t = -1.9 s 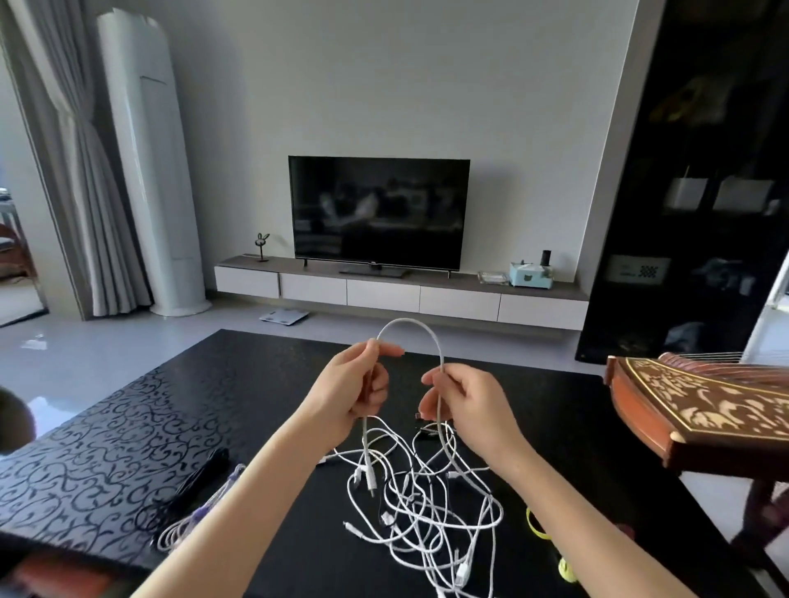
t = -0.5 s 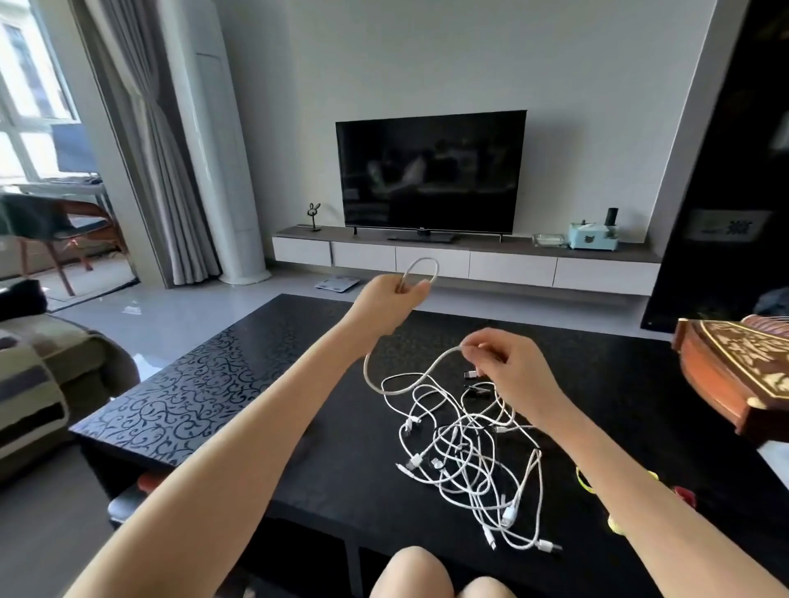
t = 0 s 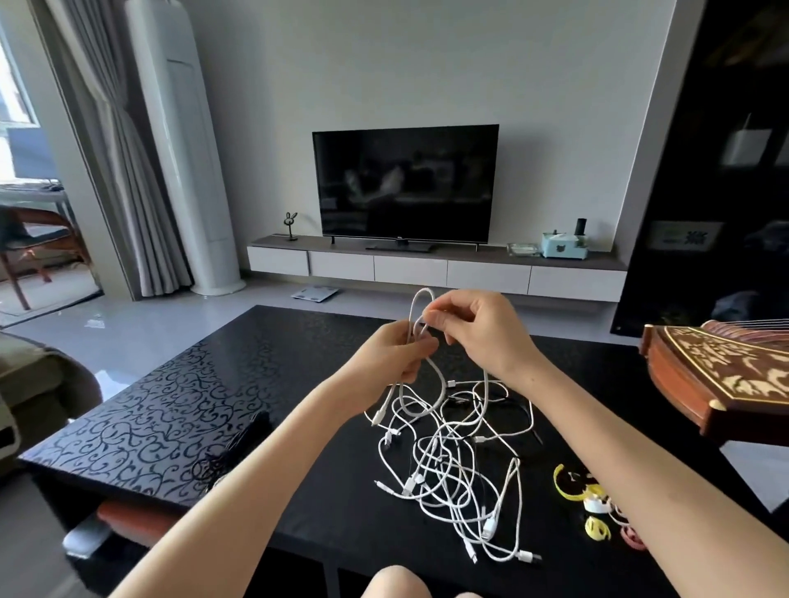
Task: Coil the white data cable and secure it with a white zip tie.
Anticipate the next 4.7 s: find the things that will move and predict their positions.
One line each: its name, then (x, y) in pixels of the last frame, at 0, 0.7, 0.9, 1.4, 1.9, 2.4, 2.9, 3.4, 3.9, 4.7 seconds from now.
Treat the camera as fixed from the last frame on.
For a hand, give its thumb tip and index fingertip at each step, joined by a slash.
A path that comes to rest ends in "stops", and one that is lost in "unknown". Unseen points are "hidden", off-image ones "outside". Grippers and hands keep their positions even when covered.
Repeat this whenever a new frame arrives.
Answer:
white data cable: (417, 345) (421, 369) (425, 380) (415, 359) (358, 298) (407, 408) (428, 422) (434, 420) (421, 429) (475, 454)
left hand: (437, 346)/(426, 347) (434, 352)/(441, 373) (436, 342)/(446, 373) (423, 318)/(435, 339) (345, 238)/(356, 261) (447, 343)/(428, 392) (453, 389)/(447, 418) (451, 386)/(460, 404) (454, 374)/(456, 403) (487, 443)/(498, 473)
right hand: (423, 312)/(420, 318) (461, 318)/(458, 330) (455, 316)/(450, 327) (441, 307)/(440, 291) (412, 407)/(398, 415) (455, 388)/(450, 386) (450, 369)/(463, 368) (447, 363)/(452, 378) (447, 350)/(449, 356) (464, 418)/(464, 440)

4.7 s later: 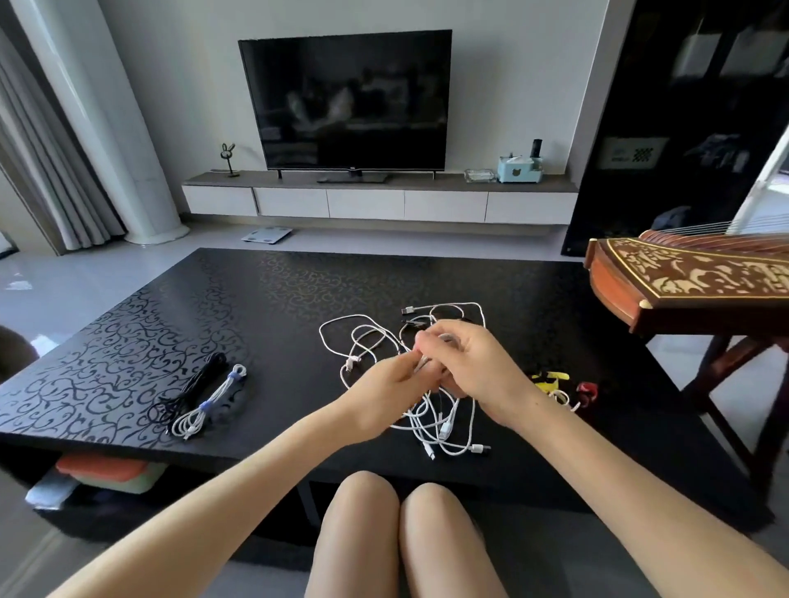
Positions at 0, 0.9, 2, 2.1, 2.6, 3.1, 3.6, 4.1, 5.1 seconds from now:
white data cable: (425, 364) (456, 403) (518, 368) (524, 370) (542, 376) (485, 382) (448, 389) (434, 358) (473, 380)
white hook-and-loop tie: (561, 399) (562, 396) (600, 363) (606, 357) (595, 354) (522, 403) (478, 351) (451, 358) (491, 354)
left hand: (437, 353)/(447, 378) (462, 361)/(465, 378) (538, 352)/(534, 359) (550, 356)/(546, 358) (579, 367)/(558, 377) (513, 387)/(494, 390) (455, 347)/(473, 383) (432, 324)/(446, 346) (480, 350)/(477, 379)
right hand: (414, 332)/(414, 353) (563, 406)/(565, 407) (600, 374)/(595, 376) (609, 368)/(602, 371) (588, 368)/(582, 366) (522, 415)/(520, 423) (477, 366)/(477, 377) (479, 353)/(461, 350) (493, 325)/(489, 316)

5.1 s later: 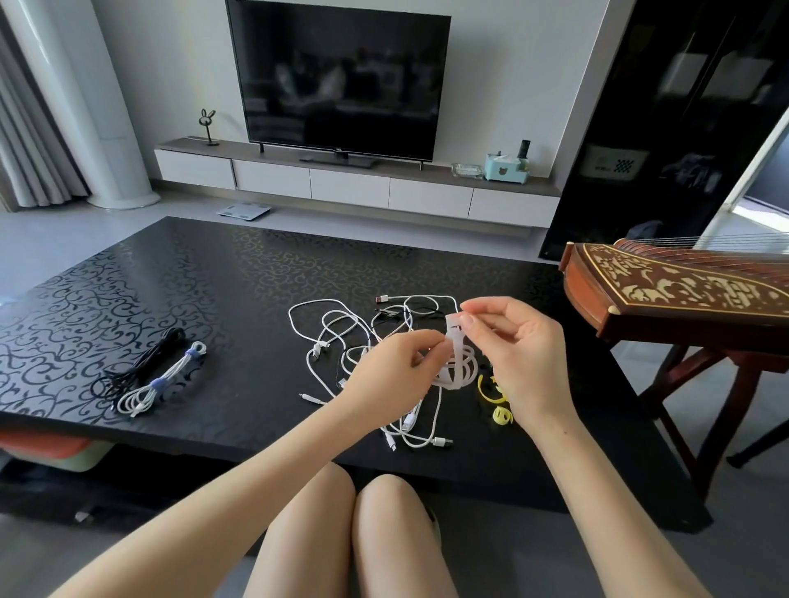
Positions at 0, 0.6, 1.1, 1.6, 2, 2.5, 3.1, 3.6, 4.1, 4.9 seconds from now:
white data cable: (438, 371) (440, 379) (439, 383) (437, 386) (415, 359) (416, 369) (402, 426) (413, 419) (438, 384) (432, 392)
white hook-and-loop tie: (456, 344) (458, 365) (454, 372) (448, 368) (437, 367) (451, 379) (444, 389) (436, 396) (448, 388) (449, 383)
left hand: (447, 341)/(441, 370) (452, 354)/(446, 382) (445, 353)/(433, 380) (436, 394)/(428, 413) (406, 351)/(401, 380) (410, 357)/(401, 378) (431, 395)/(440, 417) (427, 400)/(424, 419) (441, 381)/(440, 381) (428, 363)/(435, 375)
right hand: (463, 315)/(459, 305) (462, 338)/(448, 335) (450, 346)/(443, 343) (445, 324)/(435, 330) (470, 388)/(458, 397) (459, 358)/(425, 378) (433, 388)/(432, 402) (442, 400)/(448, 429) (441, 374)/(435, 406) (453, 379)/(437, 394)

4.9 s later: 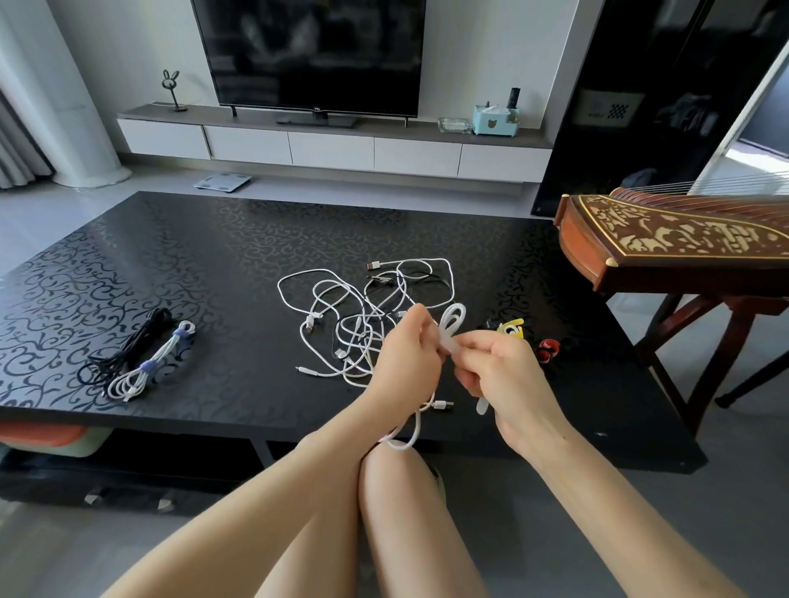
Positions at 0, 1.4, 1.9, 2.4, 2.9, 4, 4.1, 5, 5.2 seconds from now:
white data cable: (432, 358) (449, 341) (447, 415) (399, 434) (434, 387) (413, 415) (415, 425) (419, 358) (434, 353)
white hook-and-loop tie: (449, 348) (465, 350) (453, 393) (438, 400) (453, 378) (441, 413) (441, 423) (454, 400) (449, 396)
left hand: (426, 328)/(433, 340) (449, 325)/(451, 348) (444, 401)/(432, 435) (435, 401)/(439, 417) (449, 361)/(440, 402) (435, 398)/(411, 426) (434, 410)/(423, 443) (393, 356)/(424, 365) (426, 351)/(451, 350)
right hand: (452, 343)/(437, 359) (488, 362)/(484, 367) (441, 353)/(439, 330) (460, 392)/(446, 399) (463, 410)/(459, 414) (424, 385)/(426, 399) (429, 395)/(425, 412) (448, 379)/(444, 413) (444, 371)/(422, 381)

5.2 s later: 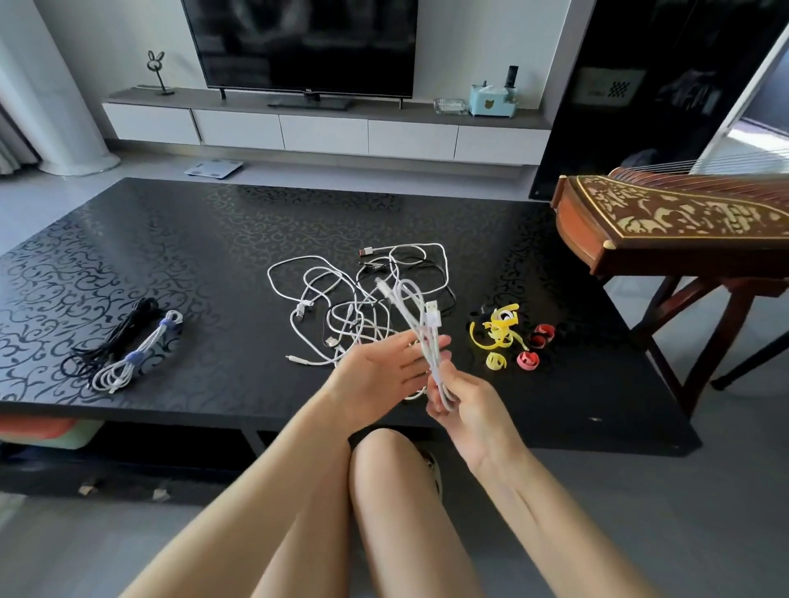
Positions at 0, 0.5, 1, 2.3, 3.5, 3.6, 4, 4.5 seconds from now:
white data cable: (425, 339) (405, 333) (463, 321) (472, 291) (414, 349) (416, 351) (412, 312) (442, 334)
white hook-and-loop tie: (440, 383) (413, 362) (458, 357) (475, 336) (385, 403) (389, 402) (404, 371) hidden
white hook-and-loop tie: (503, 316) (503, 316) (496, 313) (512, 292) (448, 327) (447, 326) (437, 334) (464, 320)
left hand: (416, 338)/(442, 336) (426, 311)/(413, 313) (484, 311)/(483, 312) (496, 282)/(491, 291) (431, 315)/(436, 331) (433, 323)/(439, 330) (407, 289)/(411, 311) (452, 306)/(466, 331)
right hand: (435, 358)/(413, 368) (519, 341)/(508, 349) (495, 305)/(509, 320) (554, 265)/(553, 308) (432, 330)/(420, 344) (432, 327)/(420, 344) (470, 335)/(442, 335) (465, 281)/(463, 263)

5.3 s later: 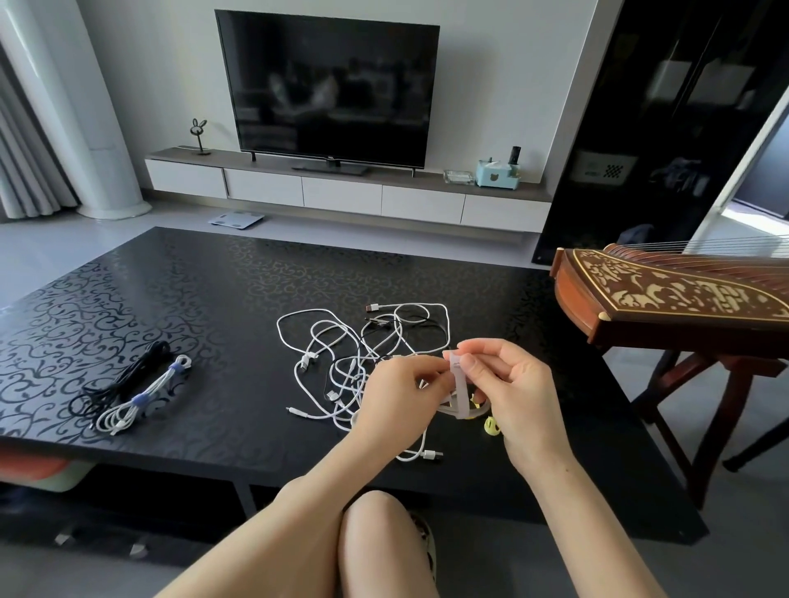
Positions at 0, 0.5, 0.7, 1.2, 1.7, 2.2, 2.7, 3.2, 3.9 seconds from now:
white data cable: (446, 404) (447, 408) (452, 404) (455, 381) (477, 382) (469, 367) (485, 359) (478, 363) (464, 371)
white hook-and-loop tie: (460, 385) (460, 396) (469, 396) (473, 377) (494, 386) (485, 379) (480, 362) (476, 369) (479, 383)
left hand: (452, 369)/(468, 377) (449, 371)/(461, 391) (444, 383)/(458, 398) (462, 379)/(468, 373) (480, 362)/(473, 382) (464, 341)/(463, 363) (478, 351)/(473, 366) (468, 358)/(463, 371) (465, 360)/(466, 378)
right hand: (461, 355)/(457, 345) (455, 366)/(449, 364) (464, 359)/(460, 367) (502, 383)/(485, 382) (516, 372)/(492, 375) (505, 384)/(501, 407) (474, 369)/(488, 394) (473, 374)/(485, 404) (479, 397)/(476, 409)

